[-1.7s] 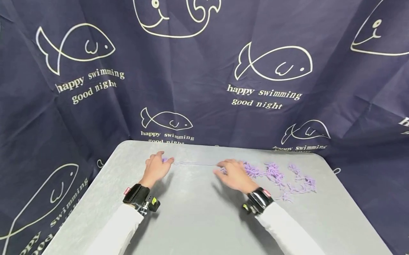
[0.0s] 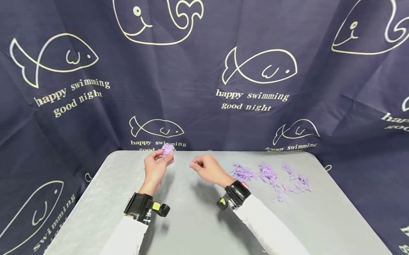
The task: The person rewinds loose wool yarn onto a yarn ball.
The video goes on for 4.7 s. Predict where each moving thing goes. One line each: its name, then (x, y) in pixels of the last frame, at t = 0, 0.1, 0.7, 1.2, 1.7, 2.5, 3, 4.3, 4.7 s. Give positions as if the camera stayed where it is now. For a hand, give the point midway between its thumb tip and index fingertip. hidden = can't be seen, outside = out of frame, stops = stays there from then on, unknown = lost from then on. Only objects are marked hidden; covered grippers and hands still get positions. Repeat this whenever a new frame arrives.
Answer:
purple yarn ball with trailing strand: (167, 149) (168, 148) (169, 147) (191, 148) (197, 142) (187, 148) (181, 145) (192, 143) (194, 151)
left hand: (166, 154) (166, 152) (166, 150) (189, 152) (193, 145) (184, 150) (177, 147) (190, 146) (191, 152)
right hand: (188, 168) (198, 171) (272, 179) (235, 164) (196, 155) (216, 164) (254, 167) (201, 165) (204, 171)

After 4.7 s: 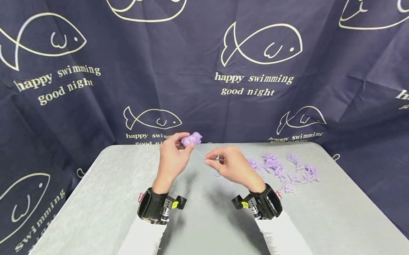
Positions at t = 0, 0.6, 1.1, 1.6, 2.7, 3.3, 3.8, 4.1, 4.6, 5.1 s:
purple yarn ball with trailing strand: (192, 140) (214, 168) (194, 131) (201, 153) (198, 141) (211, 157) (175, 127) (167, 121) (188, 120) (196, 121)
left hand: (189, 140) (209, 170) (189, 135) (199, 154) (195, 144) (206, 155) (172, 129) (164, 124) (184, 123) (192, 123)
right hand: (203, 161) (224, 138) (205, 160) (214, 146) (205, 157) (213, 149) (228, 157) (264, 159) (244, 148) (198, 136)

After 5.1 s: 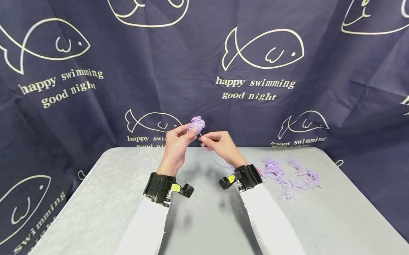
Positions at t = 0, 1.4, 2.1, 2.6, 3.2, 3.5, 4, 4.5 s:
purple yarn ball with trailing strand: (197, 125) (193, 151) (204, 139) (188, 126) (204, 153) (210, 156) (200, 131) (191, 131)
left hand: (192, 126) (193, 154) (198, 140) (186, 128) (202, 155) (207, 158) (198, 133) (190, 133)
right hand: (198, 140) (226, 135) (220, 141) (203, 154) (217, 135) (222, 132) (210, 144) (203, 150)

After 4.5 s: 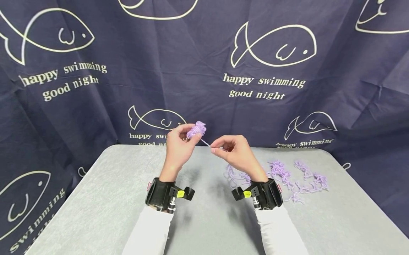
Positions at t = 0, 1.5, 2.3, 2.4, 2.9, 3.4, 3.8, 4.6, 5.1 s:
purple yarn ball with trailing strand: (197, 130) (198, 123) (209, 153) (212, 157) (214, 137) (201, 129) (209, 149) (212, 131) (203, 133)
left hand: (196, 131) (194, 126) (208, 155) (211, 159) (210, 140) (198, 131) (207, 151) (207, 133) (200, 135)
right hand: (210, 149) (212, 153) (230, 132) (233, 131) (219, 144) (210, 152) (222, 135) (216, 143) (212, 145)

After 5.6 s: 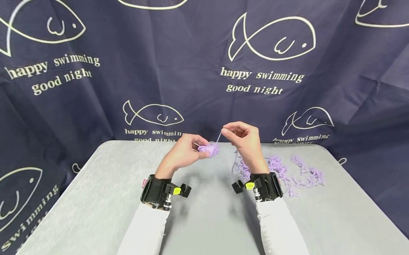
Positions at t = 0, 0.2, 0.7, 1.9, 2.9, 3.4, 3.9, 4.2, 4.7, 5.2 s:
purple yarn ball with trailing strand: (209, 149) (212, 153) (215, 141) (211, 148) (205, 123) (206, 139) (218, 148) (213, 132) (201, 124) (211, 146)
left hand: (207, 151) (210, 156) (210, 144) (207, 151) (201, 124) (203, 140) (214, 149) (208, 134) (197, 125) (208, 146)
right hand: (221, 129) (223, 130) (218, 136) (224, 128) (207, 145) (217, 133) (223, 129) (216, 138) (209, 146) (221, 130)

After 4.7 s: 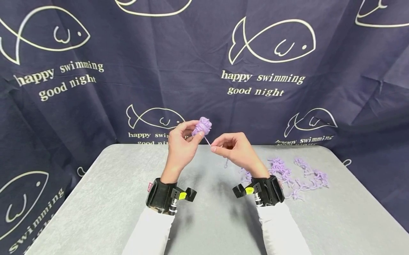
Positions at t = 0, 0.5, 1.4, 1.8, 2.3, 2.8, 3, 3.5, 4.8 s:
purple yarn ball with trailing strand: (202, 127) (212, 148) (203, 125) (202, 132) (216, 153) (218, 139) (210, 128) (206, 134) (207, 129)
left hand: (199, 128) (209, 149) (200, 126) (200, 133) (213, 153) (214, 140) (206, 130) (203, 134) (205, 129)
right hand: (210, 148) (222, 132) (211, 147) (210, 147) (225, 131) (221, 138) (214, 145) stops

